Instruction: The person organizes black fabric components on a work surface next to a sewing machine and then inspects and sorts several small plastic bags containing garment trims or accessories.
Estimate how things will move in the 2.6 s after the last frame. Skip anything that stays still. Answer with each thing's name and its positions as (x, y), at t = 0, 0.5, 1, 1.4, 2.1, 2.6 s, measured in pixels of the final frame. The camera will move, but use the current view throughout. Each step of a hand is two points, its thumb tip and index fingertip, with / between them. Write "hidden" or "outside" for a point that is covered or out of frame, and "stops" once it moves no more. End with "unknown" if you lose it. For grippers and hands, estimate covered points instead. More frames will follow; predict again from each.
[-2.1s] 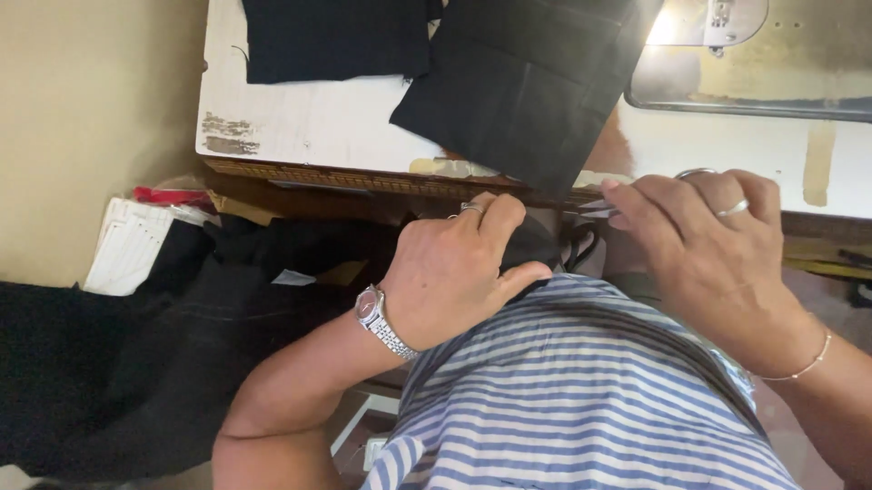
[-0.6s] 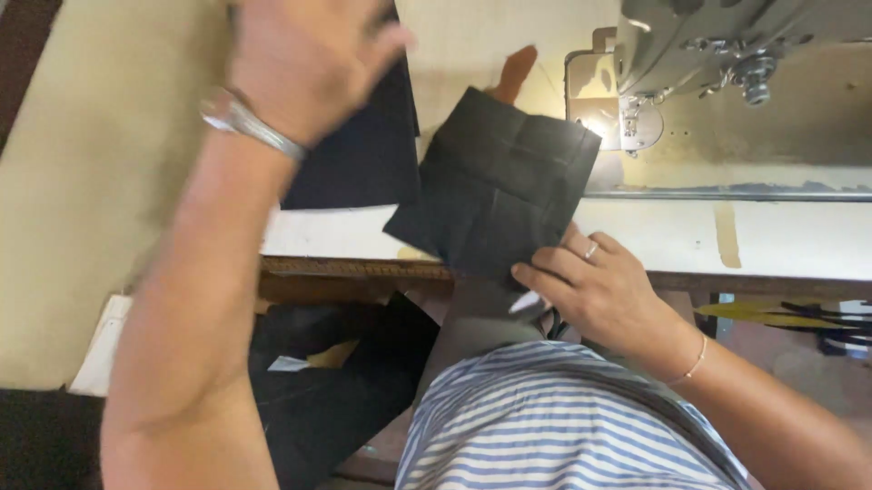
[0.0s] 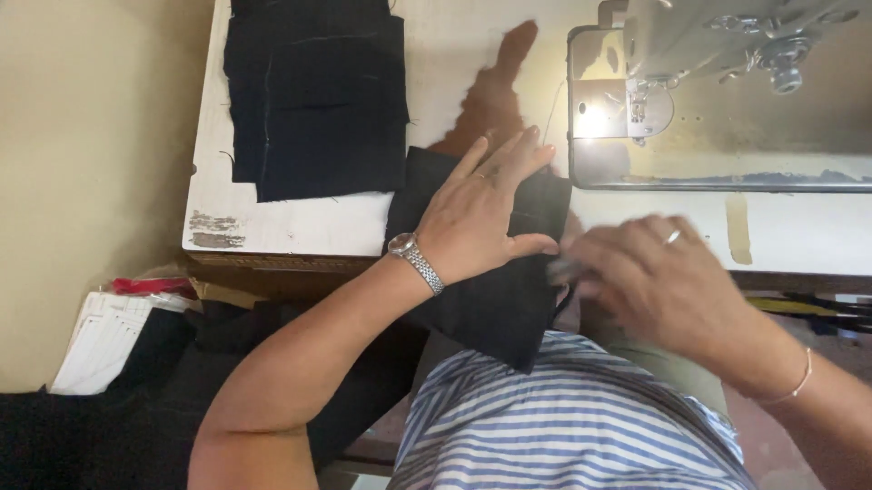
black fabric square with seams: (484, 265) (481, 265) (482, 266) (496, 270) (331, 148) (254, 86)
metal scissors: (572, 267) (569, 179) (570, 182) (764, 123) (799, 109) hidden
left hand: (556, 252)/(552, 155) (556, 256)/(538, 139) (558, 261)/(535, 135) (566, 254)/(522, 161) (302, 64)/(282, 66) outside
right hand: (599, 280)/(568, 244) (612, 169)/(574, 174) (594, 170)/(580, 183) (760, 178)/(774, 160) (716, 197)/(721, 164) (662, 232)/(660, 192)

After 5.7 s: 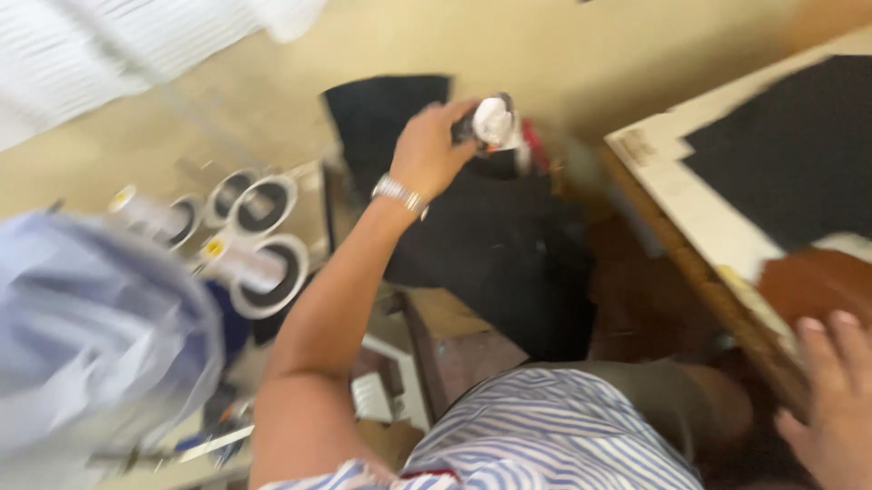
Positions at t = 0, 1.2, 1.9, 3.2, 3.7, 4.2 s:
clear bag of black trims with orange label: (488, 125) (786, 292) (756, 285) hidden hidden (770, 286)
left hand: (469, 144)/(482, 107) (724, 260)/(753, 252) (720, 242)/(689, 262) unknown

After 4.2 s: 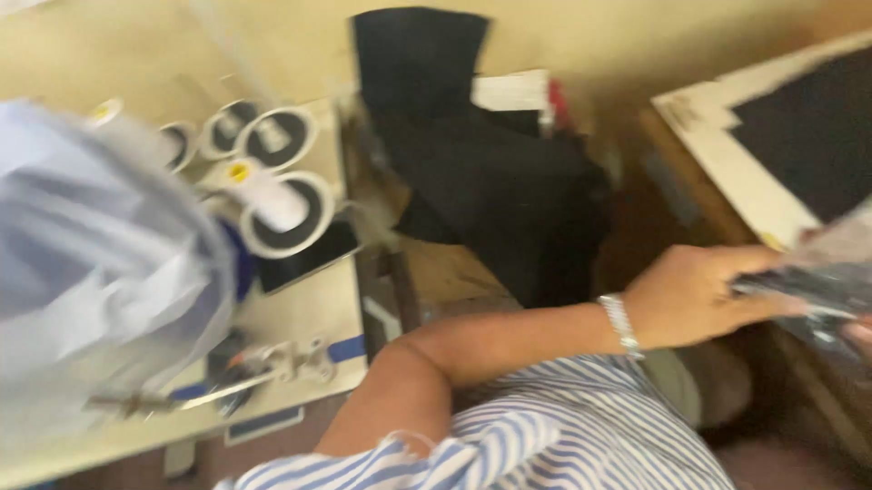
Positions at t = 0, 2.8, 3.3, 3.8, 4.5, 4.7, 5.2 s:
clear bag of black trims with orange label: (817, 279) hidden hidden outside stops
smaller knotted clear bag of black trims: (234, 367) (234, 367) (223, 356) (382, 408) outside outside (832, 275)
left hand: (783, 311)/(788, 274) (213, 470)/(228, 409) (230, 395)/(247, 362) (334, 449)/(358, 432) outside outside (813, 276)/(839, 265)

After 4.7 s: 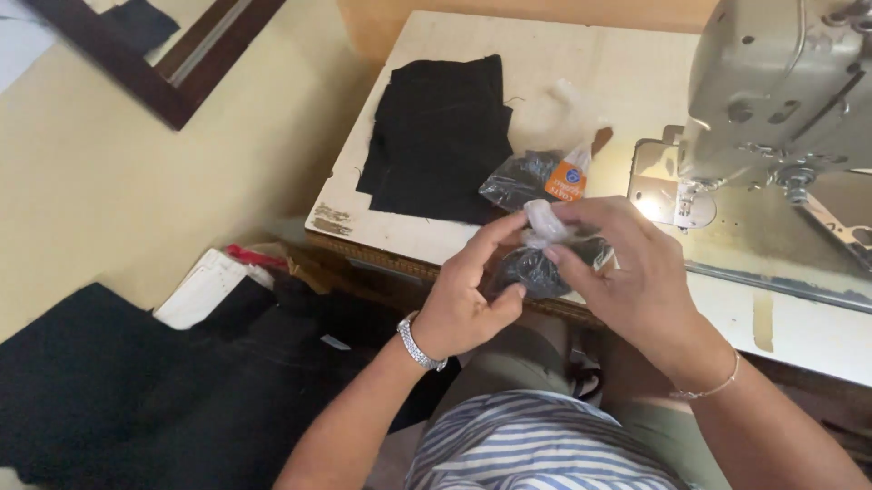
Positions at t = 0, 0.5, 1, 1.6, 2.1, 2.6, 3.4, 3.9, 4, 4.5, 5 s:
smaller knotted clear bag of black trims: (542, 261) (499, 354) (509, 375) (538, 387) (513, 406) (529, 357) outside (464, 354) (476, 346) (503, 313) (463, 309)
left hand: (521, 286)/(525, 215) (499, 332)/(505, 304) (501, 332)/(495, 335) (490, 354)/(504, 356) (456, 312)/(470, 310) (510, 338)/(494, 339) (463, 407)/(489, 402) outside/(628, 460) outside/(620, 482) (452, 323)/(467, 293) (425, 289)/(430, 274)
right hand: (553, 248)/(559, 213) (525, 322)/(518, 309) (653, 326)/(620, 285) (623, 321)/(596, 317) (563, 360)/(567, 317) (584, 312)/(599, 282) outside (623, 359)/(615, 356) (628, 350)/(619, 347) (634, 327)/(622, 317) (554, 319)/(534, 296)

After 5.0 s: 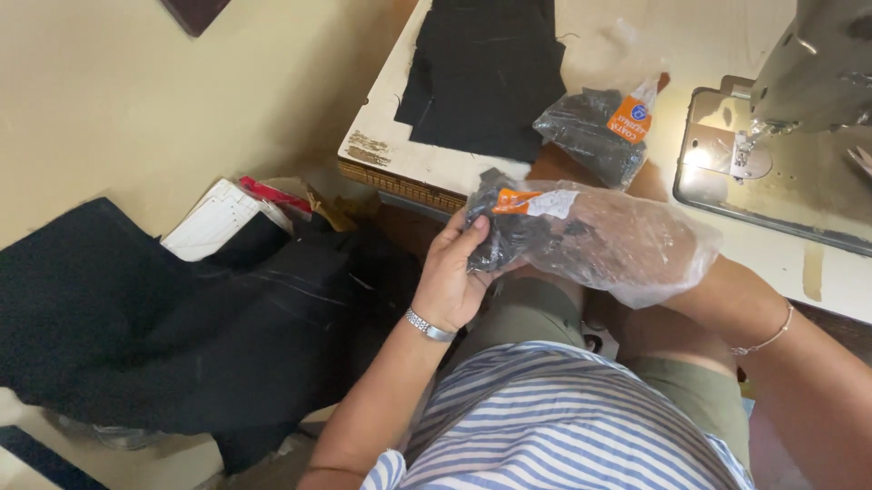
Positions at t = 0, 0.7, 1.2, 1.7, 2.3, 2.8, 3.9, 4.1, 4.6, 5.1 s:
smaller knotted clear bag of black trims: (538, 231) (510, 203) (558, 214) (537, 244) (541, 228) (562, 244) (589, 287) (590, 277) (541, 232) (594, 270)
small black strip: hidden hidden hidden hidden (711, 274) (844, 209) stops
small black strip: hidden hidden hidden hidden hidden hidden hidden hidden (825, 206) outside
left hand: (485, 216)/(489, 202) (463, 204)/(470, 181) (500, 217)/(508, 195) (517, 239)/(527, 211) (478, 223)/(489, 205) (490, 230)/(509, 220) (566, 289)/(574, 269) (557, 277)/(566, 260) (506, 239)/(515, 222) (553, 266)/(561, 258)
right hand: (632, 246)/(614, 220) (832, 206)/(834, 176) (704, 283)/(672, 243) (569, 267)/(563, 275) (730, 274)/(717, 239) unknown

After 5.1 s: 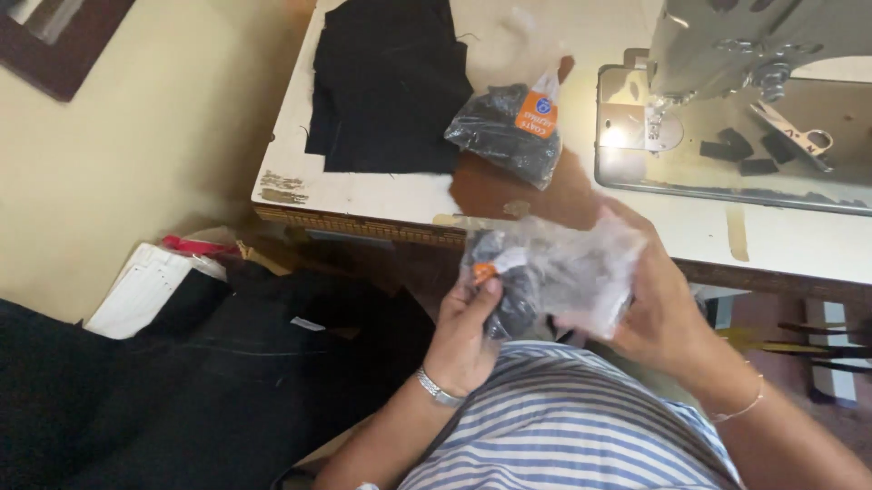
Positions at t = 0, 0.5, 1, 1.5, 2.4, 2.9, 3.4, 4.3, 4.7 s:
smaller knotted clear bag of black trims: (531, 279) (530, 344) (548, 272) (545, 283) (516, 274) (623, 219) (584, 304) (553, 382) (574, 330)
left hand: (493, 280)/(501, 268) (562, 402)/(524, 275) (507, 306)/(511, 286) (481, 287)/(485, 290) (518, 312)/(522, 315) (576, 212)/(566, 213) (586, 331)/(575, 298) (553, 334)/(538, 325) (552, 317)/(551, 283)
right hand: (577, 319)/(613, 203) (573, 348)/(590, 335) (600, 313)/(622, 265) (661, 319)/(670, 292) (671, 281)/(650, 279) (573, 270)/(575, 277) (585, 330)/(587, 275) (570, 352)/(573, 343) (572, 277)/(592, 280)

